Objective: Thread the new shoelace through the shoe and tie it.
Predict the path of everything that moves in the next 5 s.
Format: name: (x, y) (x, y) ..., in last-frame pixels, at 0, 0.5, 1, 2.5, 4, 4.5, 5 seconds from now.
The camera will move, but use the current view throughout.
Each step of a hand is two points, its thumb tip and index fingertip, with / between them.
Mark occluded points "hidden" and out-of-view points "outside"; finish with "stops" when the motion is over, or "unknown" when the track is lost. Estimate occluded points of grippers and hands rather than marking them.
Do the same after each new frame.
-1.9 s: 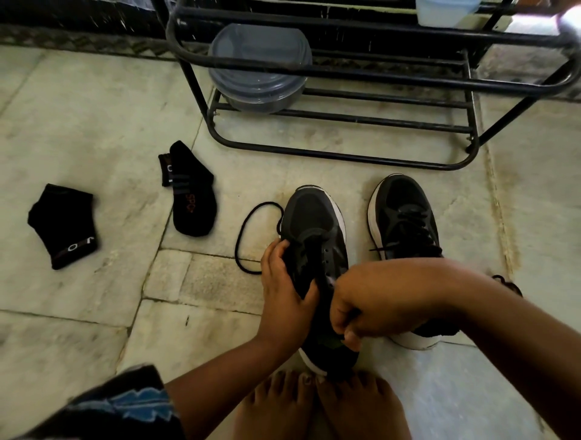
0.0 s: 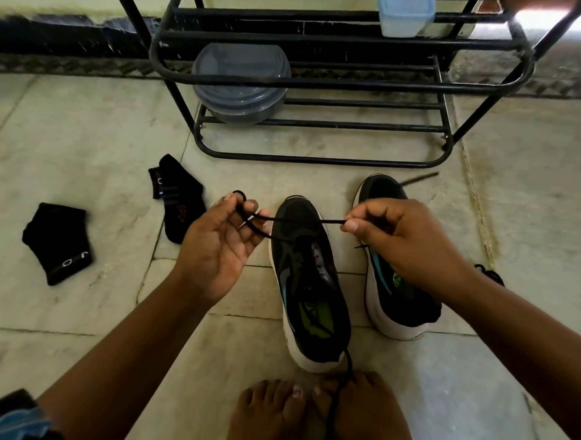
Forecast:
black shoelace: (290, 221) (288, 242) (303, 250) (318, 228) (284, 233) (293, 252) (288, 254)
right hand: (344, 219)/(342, 231) (356, 304)/(360, 313) (329, 277)/(324, 283) (322, 239)/(317, 240) (325, 287)/(317, 246) stops

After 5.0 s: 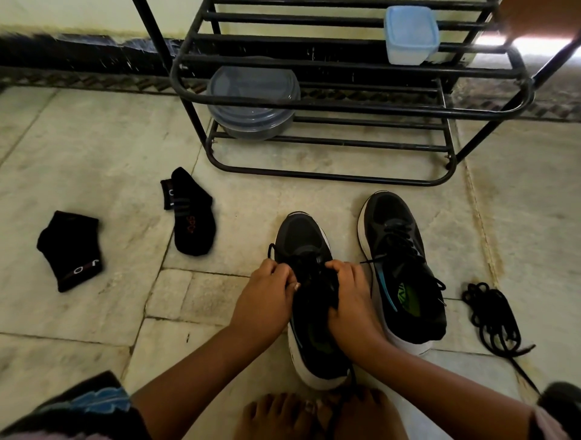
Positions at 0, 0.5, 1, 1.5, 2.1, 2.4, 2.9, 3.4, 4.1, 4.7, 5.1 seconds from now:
black shoelace: (295, 268) (288, 267) (276, 275) (290, 273) (276, 280) (270, 279) (268, 277) (283, 279) (288, 312) (325, 304) (299, 287)
left hand: (296, 275)/(292, 279) (265, 300)/(275, 285) (251, 294)/(251, 273) (280, 278)/(276, 286) (237, 293)/(230, 303) (208, 289)/(198, 293) (210, 289)/(204, 298) (276, 241)/(283, 242) (241, 279)/(241, 278) (320, 301)/(333, 291) (271, 282)/(282, 279)
right hand: (327, 304)/(323, 261) (328, 300)/(323, 263) (327, 303)/(327, 259) (328, 306)/(326, 259) (329, 306)/(329, 260) (330, 306)/(328, 259) (331, 306)/(328, 260) (297, 309)/(294, 273) (342, 330)/(331, 334) (328, 306)/(323, 321) (328, 284)/(314, 288)

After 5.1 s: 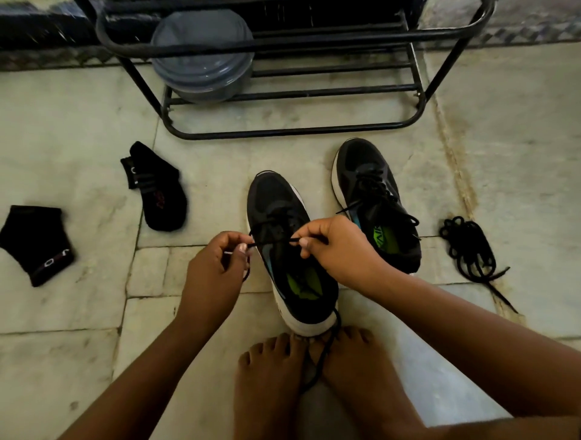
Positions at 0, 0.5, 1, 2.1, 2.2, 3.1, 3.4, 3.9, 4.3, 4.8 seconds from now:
black shoelace: (272, 241) (281, 246) (272, 229) (290, 230) (291, 230) (281, 228) (273, 233) (271, 231) (269, 231) (272, 227)
left hand: (243, 240)/(253, 236) (282, 256)/(279, 248) (263, 231)/(265, 236) (266, 217)/(265, 213) (268, 227)/(269, 221) (244, 215)/(256, 210) (261, 232)/(268, 230) (260, 229)/(257, 222) (260, 227)/(255, 221) (269, 223)/(263, 220)
right hand: (301, 235)/(288, 240) (283, 242)/(287, 246) (286, 278)/(277, 225) (320, 238)/(321, 254) (320, 237)/(323, 253) (309, 244)/(309, 227) (272, 238)/(284, 245) (268, 250)/(282, 253) (267, 254)/(279, 253) (269, 254)/(265, 240)

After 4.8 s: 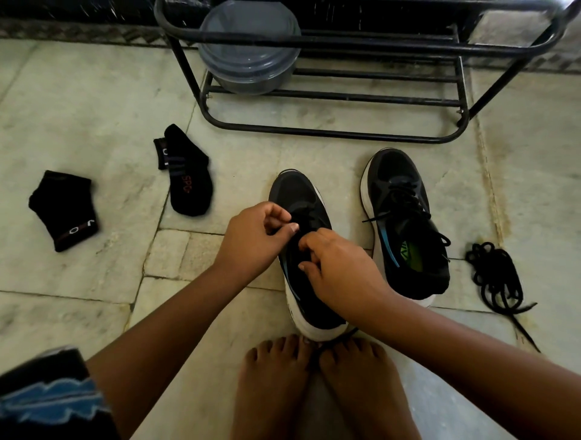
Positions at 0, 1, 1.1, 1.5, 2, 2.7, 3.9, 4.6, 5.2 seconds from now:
black shoelace: (300, 227) (294, 232) (295, 231) (315, 211) (335, 239) (311, 297) (319, 212) (319, 224) (314, 213)
left hand: (297, 223)/(292, 219) (291, 232)/(286, 218) (292, 232)/(287, 219) (292, 231)/(274, 212) (288, 238)/(277, 215) (287, 240)/(275, 213) (285, 185)/(306, 205) (268, 199)/(260, 183) (267, 184)/(270, 166)
right hand: (294, 254)/(291, 239) (295, 231)/(296, 224) (296, 228)/(296, 227) (339, 183)/(336, 198) (343, 208)/(359, 198) (332, 366)/(336, 388) (343, 219)/(329, 234) (379, 224)/(380, 235) (341, 219)/(332, 218)

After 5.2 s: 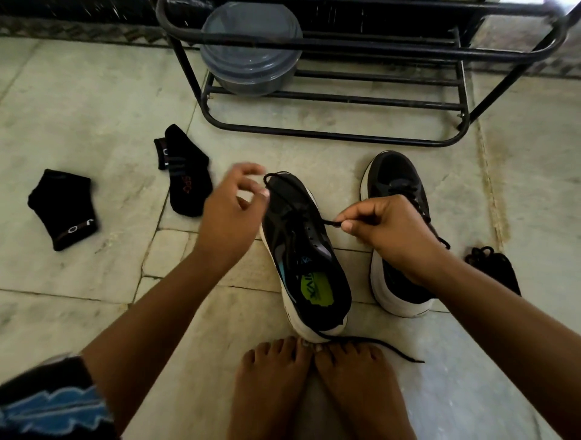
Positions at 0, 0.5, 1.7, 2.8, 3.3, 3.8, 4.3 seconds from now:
black shoelace: (313, 216) (315, 206) (303, 217) (290, 230) (286, 203) (264, 243) (262, 224)
left hand: (267, 187)/(269, 169) (303, 235)/(305, 221) (300, 232)/(310, 236) (305, 380)/(298, 385) (256, 183)/(275, 192) (209, 210)/(206, 216) (227, 234)/(232, 218)
right hand: (340, 222)/(331, 221) (322, 230)/(323, 228) (314, 266)/(309, 226) (329, 266)/(323, 217) stops

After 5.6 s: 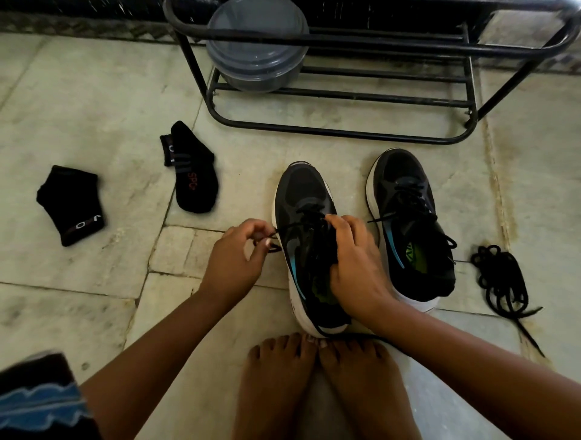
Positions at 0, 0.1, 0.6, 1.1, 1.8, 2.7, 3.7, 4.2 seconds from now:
black shoelace: (283, 230) (295, 226) (306, 235) (317, 231) (317, 233) (312, 232) (340, 194) (332, 256)
left hand: (267, 238)/(273, 231) (281, 231)/(292, 225) (305, 240)/(308, 239) (308, 242)/(312, 239) (303, 237)/(314, 232) (312, 245)/(308, 227) (305, 251)/(277, 216) (306, 254)/(285, 218)
right hand: (333, 262)/(328, 212) (332, 263)/(327, 217) (327, 271)/(329, 225) (324, 275)/(329, 224) (334, 261)/(326, 244) (321, 257)/(319, 244) (376, 160)/(369, 168) (346, 260)/(334, 274)

